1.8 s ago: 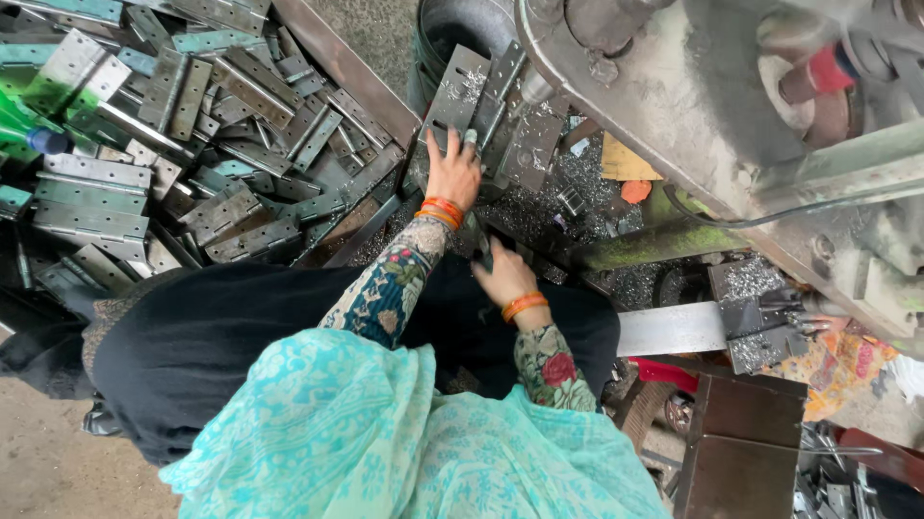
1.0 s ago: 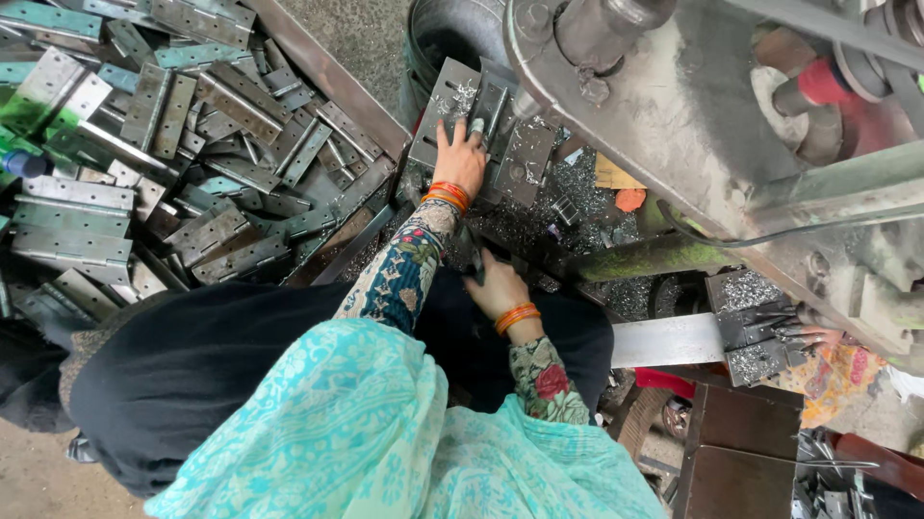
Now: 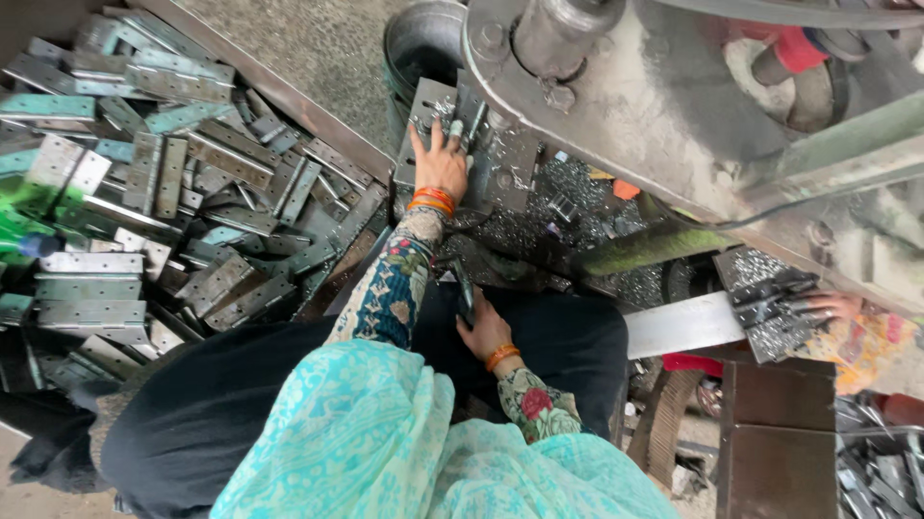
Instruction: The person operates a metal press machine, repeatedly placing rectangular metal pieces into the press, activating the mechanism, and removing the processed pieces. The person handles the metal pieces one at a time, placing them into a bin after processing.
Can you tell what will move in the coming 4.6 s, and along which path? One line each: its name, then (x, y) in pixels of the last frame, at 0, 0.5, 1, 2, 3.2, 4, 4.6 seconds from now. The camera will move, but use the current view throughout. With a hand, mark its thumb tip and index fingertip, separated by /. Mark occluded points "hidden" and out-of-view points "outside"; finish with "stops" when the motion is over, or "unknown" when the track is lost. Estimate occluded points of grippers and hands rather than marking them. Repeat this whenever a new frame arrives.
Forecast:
black machine lever handle: (465, 298) (461, 281) (467, 277) (466, 274) (460, 299) (470, 283) (471, 282)
steel hinge: (474, 127) (457, 132) (467, 129) (472, 215) (452, 166) (465, 141) (469, 128)
left hand: (464, 165)/(458, 155) (437, 204)/(434, 194) (461, 168)/(456, 155) (442, 216)/(434, 200) (441, 212)/(441, 200) (457, 182)/(455, 174) (462, 178)/(456, 167)
right hand: (456, 323)/(474, 289) (456, 302)/(475, 268) (463, 304)/(483, 266) (499, 221)/(508, 200) (454, 320)/(472, 283) (468, 302)/(480, 271) (470, 303)/(483, 270)

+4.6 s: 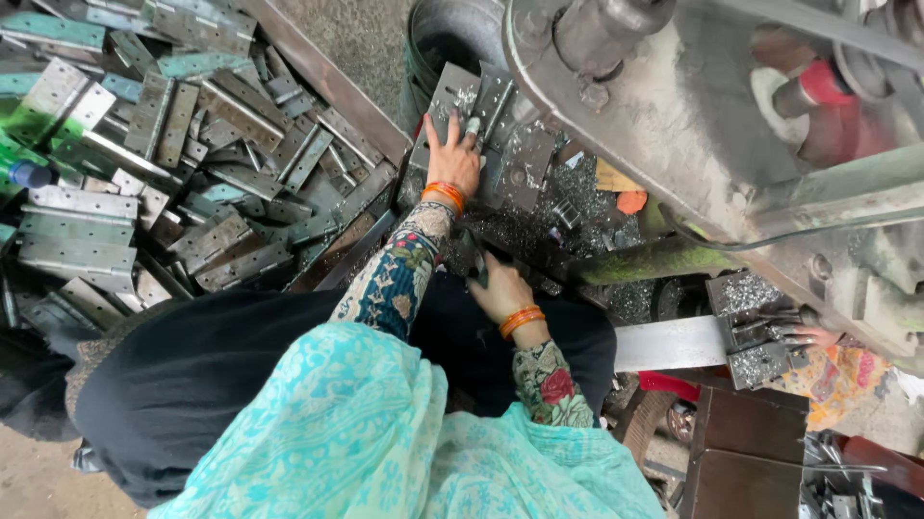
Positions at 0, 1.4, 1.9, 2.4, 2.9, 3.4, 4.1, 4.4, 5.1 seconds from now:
black machine lever handle: (478, 264) (470, 251) (467, 245) (473, 243) (473, 244) (467, 269) (464, 272) (465, 259) (462, 275)
steel hinge: (243, 105) (239, 107) (274, 134) (475, 164) (486, 151) (488, 141) (486, 135) stops
left hand: (480, 162)/(474, 151) (281, 132)/(236, 138) (297, 143)/(264, 135) (440, 185)/(423, 154) (448, 194)/(444, 184) (451, 189)/(443, 181) (459, 168)/(448, 162) (464, 156)/(464, 151) (465, 146)/(459, 139)
right hand: (473, 286)/(488, 256) (470, 272)/(482, 245) (461, 268)/(474, 243) (459, 261)/(474, 247) (458, 267)/(478, 246) (448, 304)/(473, 271) (449, 293)/(473, 262) (450, 289)/(472, 257) (445, 300)/(469, 266)

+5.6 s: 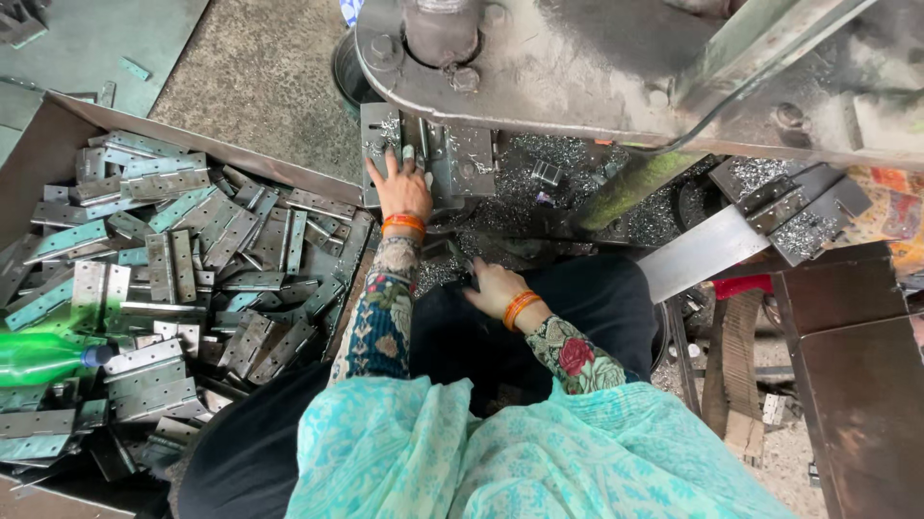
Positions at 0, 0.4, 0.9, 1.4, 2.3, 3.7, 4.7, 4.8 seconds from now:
black machine lever handle: (469, 271) (465, 264) (466, 251) (466, 251) (470, 275) (476, 271) (464, 265) (463, 262)
steel hinge: (423, 147) (424, 178) (435, 211) (446, 183) (430, 163) (432, 136) (418, 126) (418, 126)
left hand: (422, 185)/(417, 175) (420, 234)/(420, 219) (402, 216)/(394, 218) (406, 188)/(379, 163) (427, 212)/(426, 199) (432, 181)/(428, 175) (322, 256)/(306, 244) (307, 279)/(294, 265)
right hand: (469, 296)/(478, 269) (464, 290)/(475, 262) (471, 237)/(480, 209) (475, 197)/(475, 181) (473, 307)/(483, 262) (475, 294)/(484, 256) (469, 282)/(473, 250) (468, 283)/(472, 251)

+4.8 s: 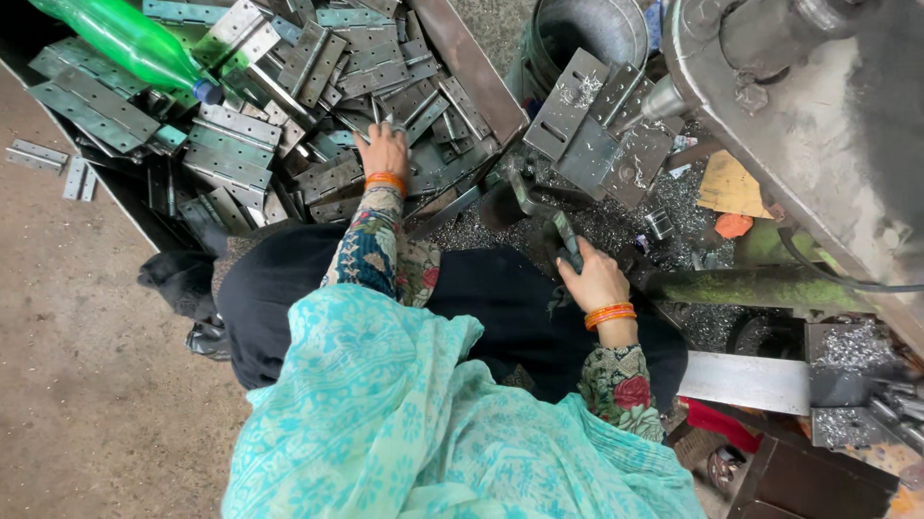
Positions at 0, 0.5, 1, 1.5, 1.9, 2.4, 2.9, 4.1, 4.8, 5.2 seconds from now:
black machine lever handle: (569, 242) (565, 247) (564, 247) (570, 249) (564, 252) (564, 256) (557, 270) (549, 275) (564, 256) (571, 244)
steel hinge: (422, 117) (418, 114) (453, 97) (592, 155) (611, 135) (602, 136) (606, 129) (620, 108) (593, 157) (608, 188)
left hand: (400, 156)/(397, 135) (413, 133)/(410, 128) (444, 125)/(439, 111) (555, 226)/(576, 201) (564, 193)/(595, 176) (565, 171)/(562, 166) (581, 165)/(575, 155) (588, 141)/(587, 130) (550, 191)/(553, 181) (568, 172)/(574, 153)
right hand: (557, 261)/(575, 238) (558, 269)/(574, 243) (554, 267)/(571, 242) (554, 263)/(573, 246) (543, 282)/(572, 250) (545, 281)/(572, 252) (539, 281)/(570, 250) (532, 287)/(562, 262) (545, 271)/(573, 245) (607, 213)/(630, 194)

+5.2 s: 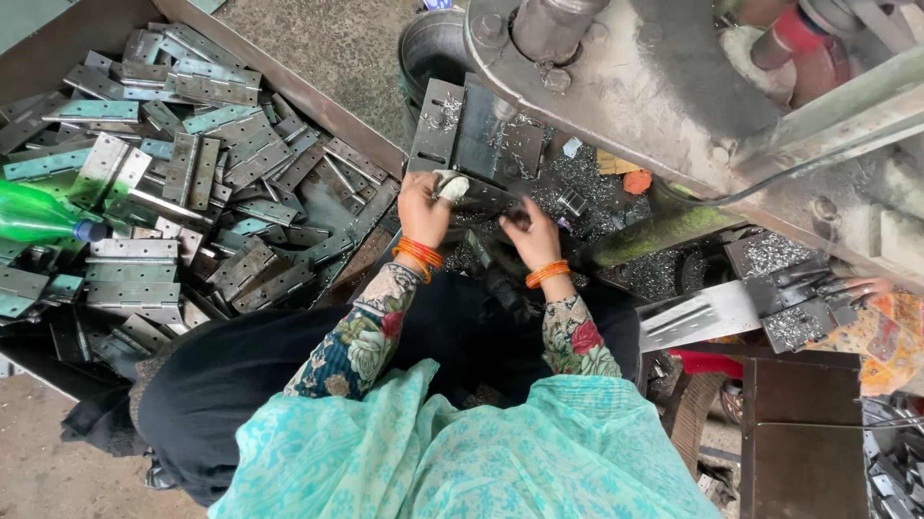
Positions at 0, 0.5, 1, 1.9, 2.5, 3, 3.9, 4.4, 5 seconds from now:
black machine lever handle: (481, 254) (481, 254) (481, 282) (479, 282) (482, 270) (481, 285) (480, 293) (468, 256) (476, 252)
steel hinge: (484, 195) (466, 165) (474, 158) (472, 136) (478, 121) (477, 126) (474, 118) (466, 112) (466, 112)
left hand: (449, 193)/(448, 175) (456, 201)/(445, 170) (459, 205)/(458, 193) (462, 183)/(462, 177) (476, 165)/(471, 160) (470, 179)/(471, 169) (470, 172)/(464, 164) (352, 208)/(333, 201) (344, 197)/(314, 203)
right hand: (498, 216)/(512, 193) (474, 220)/(471, 195) (474, 302)/(492, 268) (470, 306)/(488, 274) (477, 295)/(494, 259) (476, 309)/(492, 270) (474, 311)/(492, 275) (472, 276)/(482, 251) (480, 272)/(486, 248)

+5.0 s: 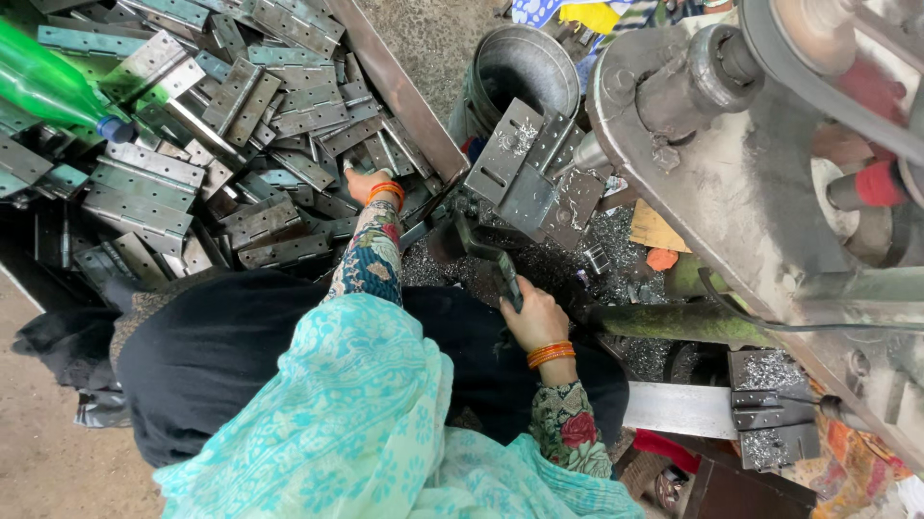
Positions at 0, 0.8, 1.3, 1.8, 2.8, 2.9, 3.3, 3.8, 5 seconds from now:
black machine lever handle: (510, 283) (502, 283) (499, 283) (488, 307) (504, 297) (494, 307) (508, 291) (495, 310) (498, 284)
steel hinge: (381, 156) (504, 201) (518, 186) (522, 182) (538, 171) (540, 167) (544, 155) (548, 159) (515, 192)
left hand: (377, 171)/(344, 166) (478, 216)/(459, 183) (495, 225)/(497, 215) (500, 224)/(502, 211) (515, 209)/(514, 199) (517, 206)/(516, 195) (518, 198)/(518, 191) (528, 201)/(526, 189) (477, 236)/(479, 224)
right hand: (503, 300)/(514, 278) (493, 301)/(511, 279) (490, 302)/(509, 274) (475, 334)/(505, 301) (491, 319)/(515, 287) (481, 326)/(510, 294) (493, 310)/(514, 284) (481, 327)/(508, 297) (484, 306)/(508, 283)

